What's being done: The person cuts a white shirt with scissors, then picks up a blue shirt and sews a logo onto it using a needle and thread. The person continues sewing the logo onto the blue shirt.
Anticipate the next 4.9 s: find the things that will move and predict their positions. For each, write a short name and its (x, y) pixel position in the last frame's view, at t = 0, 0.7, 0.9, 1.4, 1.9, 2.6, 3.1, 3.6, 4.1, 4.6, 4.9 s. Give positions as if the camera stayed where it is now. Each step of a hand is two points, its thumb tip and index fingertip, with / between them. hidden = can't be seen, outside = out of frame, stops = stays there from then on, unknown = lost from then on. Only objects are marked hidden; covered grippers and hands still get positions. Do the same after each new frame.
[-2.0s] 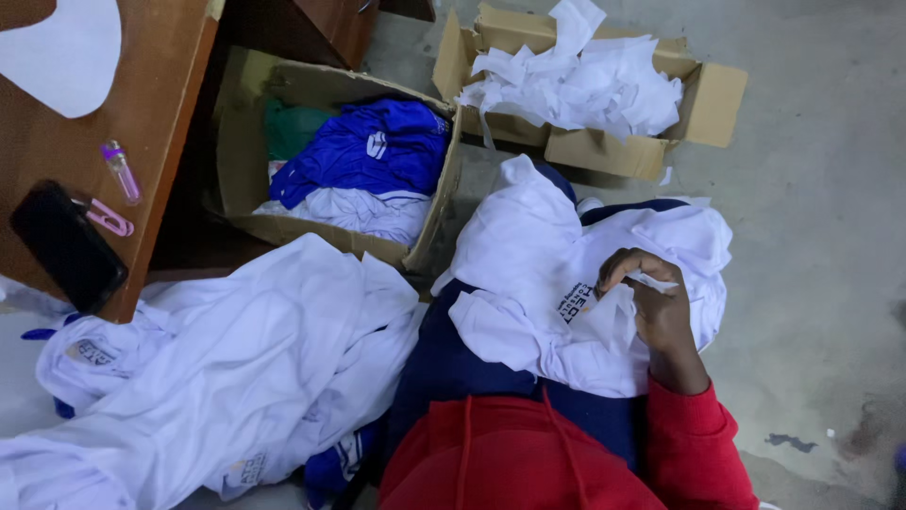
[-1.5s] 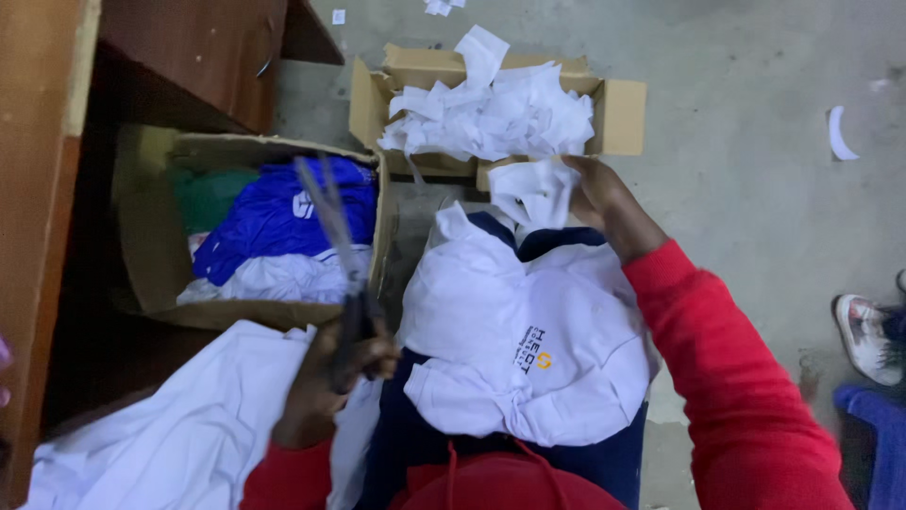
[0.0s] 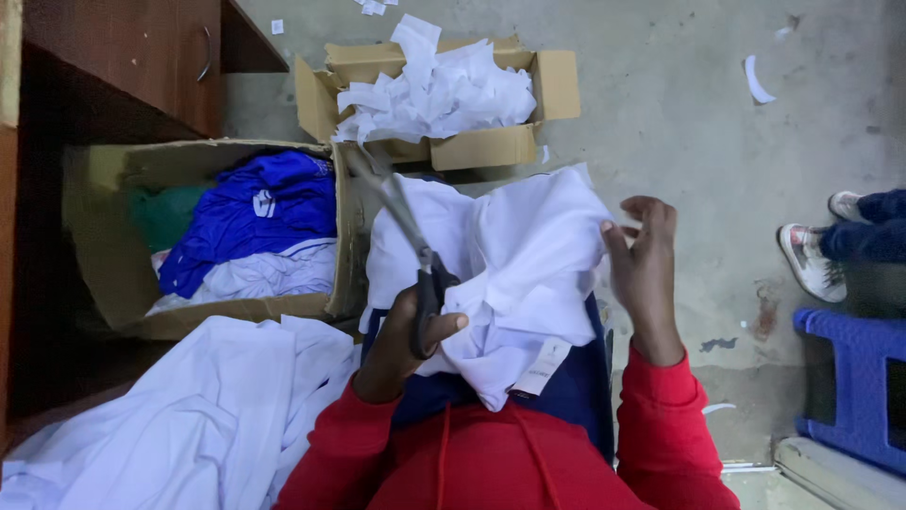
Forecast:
large black-handled scissors: (423, 255) (520, 271) (547, 287) (355, 200) (435, 252) (385, 234) (340, 233) (326, 240) (352, 221) (431, 130) (427, 274)
white shirt with logo: (495, 276) (491, 267) (486, 268) (484, 265) (479, 242) (482, 229) (480, 225) (489, 225) (489, 229) (488, 231) (479, 222)
white embroidery backing offcut: hidden hidden hidden hidden hidden hidden hidden hidden hidden (477, 263) (488, 174)
left hand: (468, 328)/(465, 302) (543, 365)/(540, 340) (562, 378)/(530, 361) (410, 247)/(393, 240) (498, 319)/(486, 295) (447, 277)/(434, 262) (416, 296)/(402, 283) (419, 247)/(394, 242) (430, 249)/(418, 241) (469, 178)/(447, 172) (449, 311)/(434, 309)
right hand: (608, 231)/(630, 214) (497, 283)/(478, 279) (503, 292)/(489, 282) (482, 330)/(498, 341) (502, 237)/(497, 242) (511, 316)/(523, 296) (511, 272)/(519, 276) (501, 278)/(509, 287) (502, 291)/(510, 300) (487, 271)/(486, 295) (510, 203)/(500, 217)

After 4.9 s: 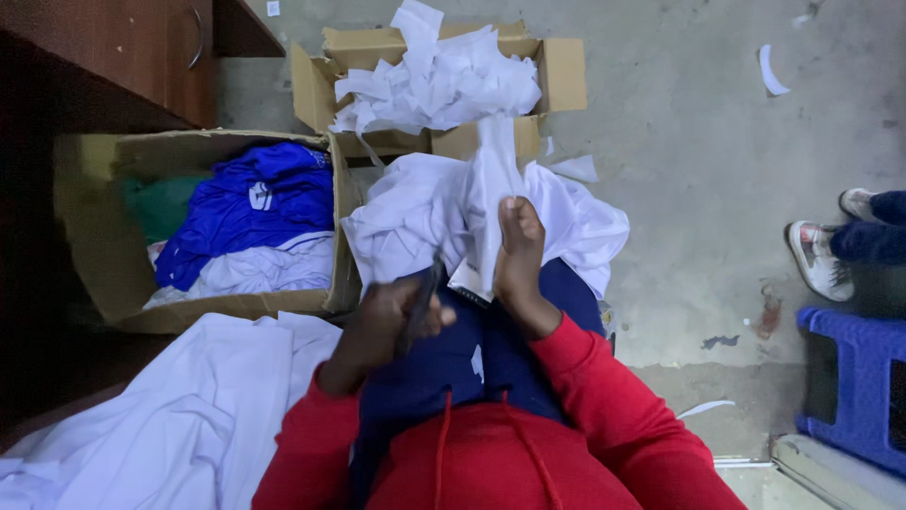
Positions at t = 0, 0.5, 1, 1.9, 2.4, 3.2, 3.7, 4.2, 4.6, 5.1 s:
large black-handled scissors: (429, 283) (454, 334) (469, 317) (472, 312) (481, 297) (464, 277) (426, 338) (451, 363) stops
white shirt with logo: (484, 224) (478, 229) (468, 226) (456, 226) (461, 224) (469, 226) (470, 235) stops
white embroidery backing offcut: (494, 177) (491, 160) (494, 167) (489, 182) (510, 198) (505, 259) (505, 274) (548, 286) (518, 296) (520, 316)
left hand: (451, 323)/(436, 320) (456, 400)/(454, 423) (481, 366)/(470, 367) (488, 376)/(486, 378) (488, 337)/(487, 342) (467, 335)/(447, 330) (373, 369)/(369, 356) (425, 427)/(414, 413) (436, 419)/(421, 406) (437, 412)/(422, 405)
right hand: (516, 208)/(506, 222) (508, 170)/(516, 200) (497, 216)/(496, 236) (491, 238)/(498, 262) (518, 268)/(511, 273) (518, 252)/(509, 245) (476, 297)/(528, 298) (540, 292)/(531, 294) (496, 337)/(546, 357) (506, 331)/(508, 313)

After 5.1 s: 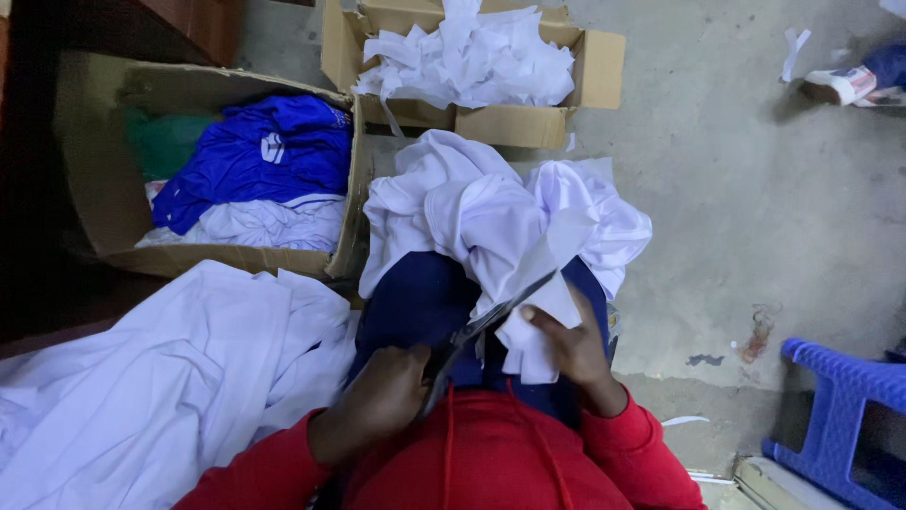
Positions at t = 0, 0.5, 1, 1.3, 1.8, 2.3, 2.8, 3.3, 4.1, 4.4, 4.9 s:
large black-handled scissors: (462, 339) (446, 337) (468, 335) (466, 336) (455, 329) (448, 331) (454, 347) (453, 343) (266, 288) (89, 379) outside
white shirt with logo: (498, 215) (500, 219) (500, 222) (495, 219) (501, 222) (500, 218) (503, 221) (497, 222) (420, 283) outside outside
white embroidery backing offcut: (541, 305) (567, 269) (556, 279) (552, 277) (535, 303) (550, 335) (538, 355) (499, 358) (542, 370) (512, 346) (498, 311)
left hand: (440, 390)/(425, 381) (408, 387)/(404, 372) (436, 391)/(428, 387) (437, 393)/(432, 387) (416, 385)/(415, 378) (402, 370)/(400, 356) (410, 401)/(409, 400) (424, 400)/(414, 396) (302, 362)/(292, 314) outside outside
right hand: (525, 318)/(528, 300) (558, 270)/(543, 254) (549, 299)/(538, 273) (532, 319)/(528, 286) (506, 328)/(492, 320) (548, 299)/(536, 293) (533, 332)/(523, 318) (491, 346)/(489, 330) (517, 367)/(503, 372) (487, 348)/(475, 359) (473, 300)/(464, 297)

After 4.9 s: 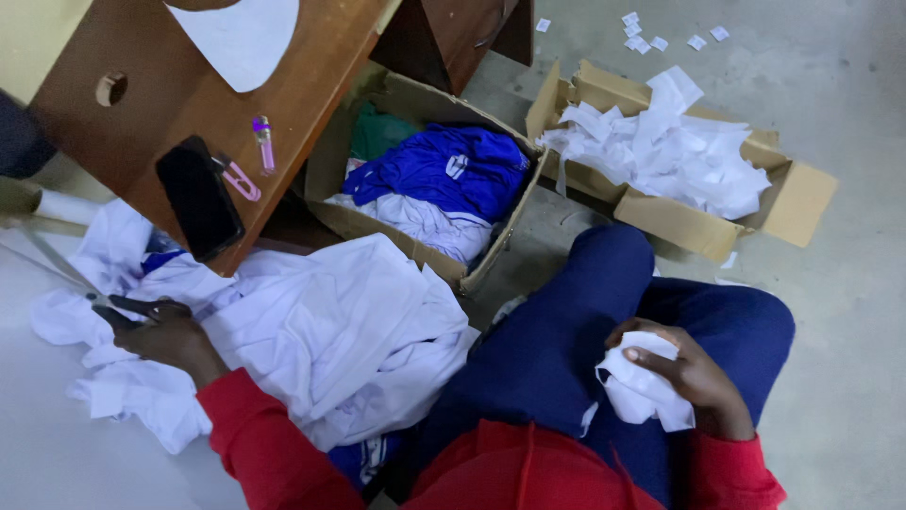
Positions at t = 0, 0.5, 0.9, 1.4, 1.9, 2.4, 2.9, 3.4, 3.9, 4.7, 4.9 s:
large black-handled scissors: (91, 293) (152, 142) (164, 110) hidden hidden hidden hidden hidden hidden hidden hidden
white shirt with logo: (127, 354) (104, 327) (104, 327) hidden hidden hidden hidden hidden hidden hidden hidden
white embroidery backing offcut: (644, 382) (643, 339) (671, 325) (672, 264) (667, 140) hidden hidden hidden hidden hidden hidden
pink thread snips: (238, 178) (238, 178) (238, 178) (256, 220) (532, 238) (581, 178) (482, 133) (586, 345) (609, 330) (642, 304) (656, 313)
blue polo shirt with logo: (446, 170) (446, 170) (446, 170) (446, 170) (446, 170) (446, 170) (446, 166) (674, 300) (627, 337) (624, 323) (617, 315)
left hand: (127, 306)/(83, 316) (175, 180)/(150, 207) (165, 149)/(154, 150) (376, 256)/(359, 241) (525, 228)/(530, 222) (579, 184)/(578, 174) (499, 124)/(491, 130) (612, 375)/(590, 361) (633, 349)/(621, 353) (693, 312)/(673, 301) (684, 316)/(682, 295)
right hand: (625, 361)/(612, 355) (637, 316)/(628, 310) (681, 298)/(680, 292) (683, 244)/(673, 257) (696, 85)/(701, 120) (614, 134)/(582, 150) (615, 231)/(597, 235) (679, 307)/(680, 277) (740, 397)/(728, 393) (710, 382)/(690, 356) (665, 372)/(662, 368)

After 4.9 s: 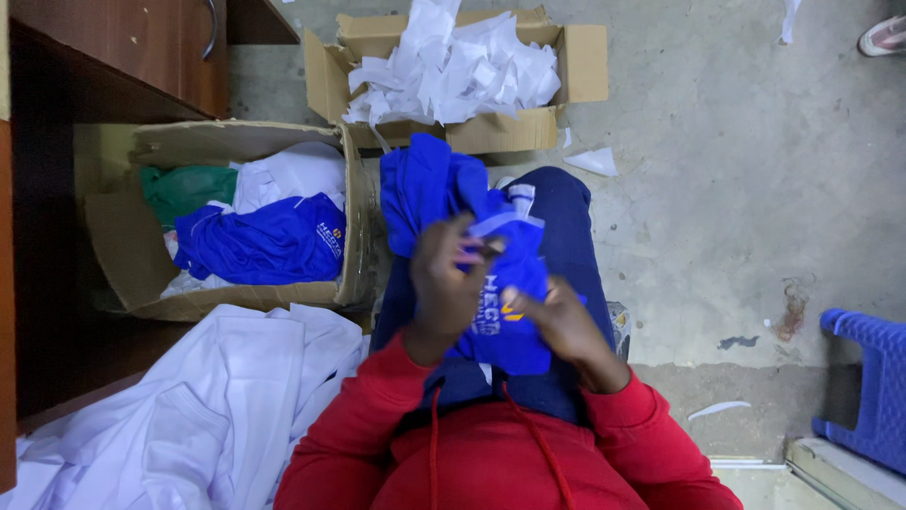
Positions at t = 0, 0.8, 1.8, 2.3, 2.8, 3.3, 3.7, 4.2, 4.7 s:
pink thread snips: (474, 252) (492, 312) (495, 321) (492, 324) (486, 327) (484, 331) stops
left hand: (488, 248)/(475, 230) (493, 327)/(496, 295) (486, 327)/(497, 304) (481, 338)/(495, 314) (483, 343)/(489, 312) (484, 340)/(489, 309) (480, 342)/(486, 312) (484, 340)/(489, 313) (476, 339)/(484, 309)
right hand: (499, 308)/(499, 302) (522, 306)/(526, 305) (519, 313)/(523, 312) (523, 328)/(525, 328) (530, 327)/(528, 295) stops

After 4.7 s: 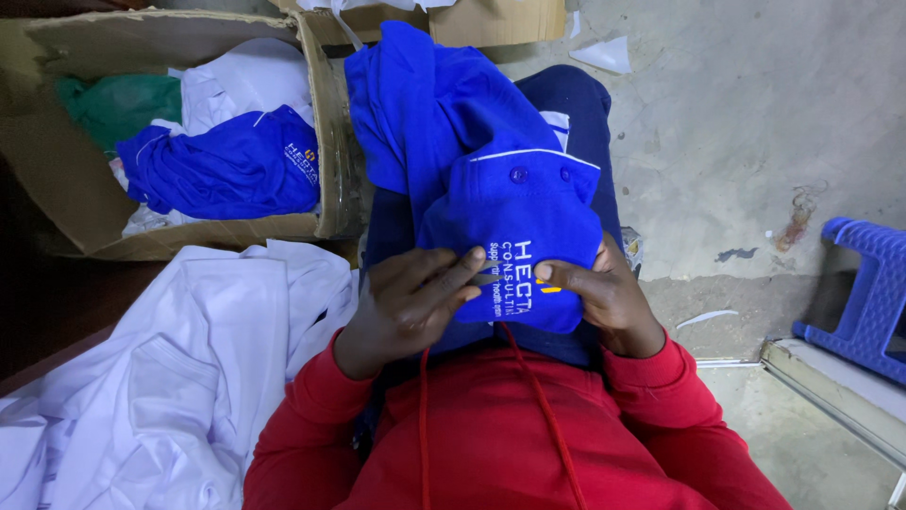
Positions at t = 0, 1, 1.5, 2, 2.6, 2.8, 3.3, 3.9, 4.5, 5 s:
pink thread snips: (481, 276) (486, 268) (486, 268) (484, 268) (484, 263) (484, 261) (482, 258) (484, 271) (481, 267) (482, 264)
right hand: (538, 275)/(535, 242) (526, 276)/(525, 258) (521, 278)/(523, 259) (525, 278)/(527, 253) (524, 279)/(525, 260) (526, 278)/(523, 259) (526, 276)/(523, 260) (528, 280)/(526, 247) (526, 284)/(512, 247) (532, 280)/(517, 243)

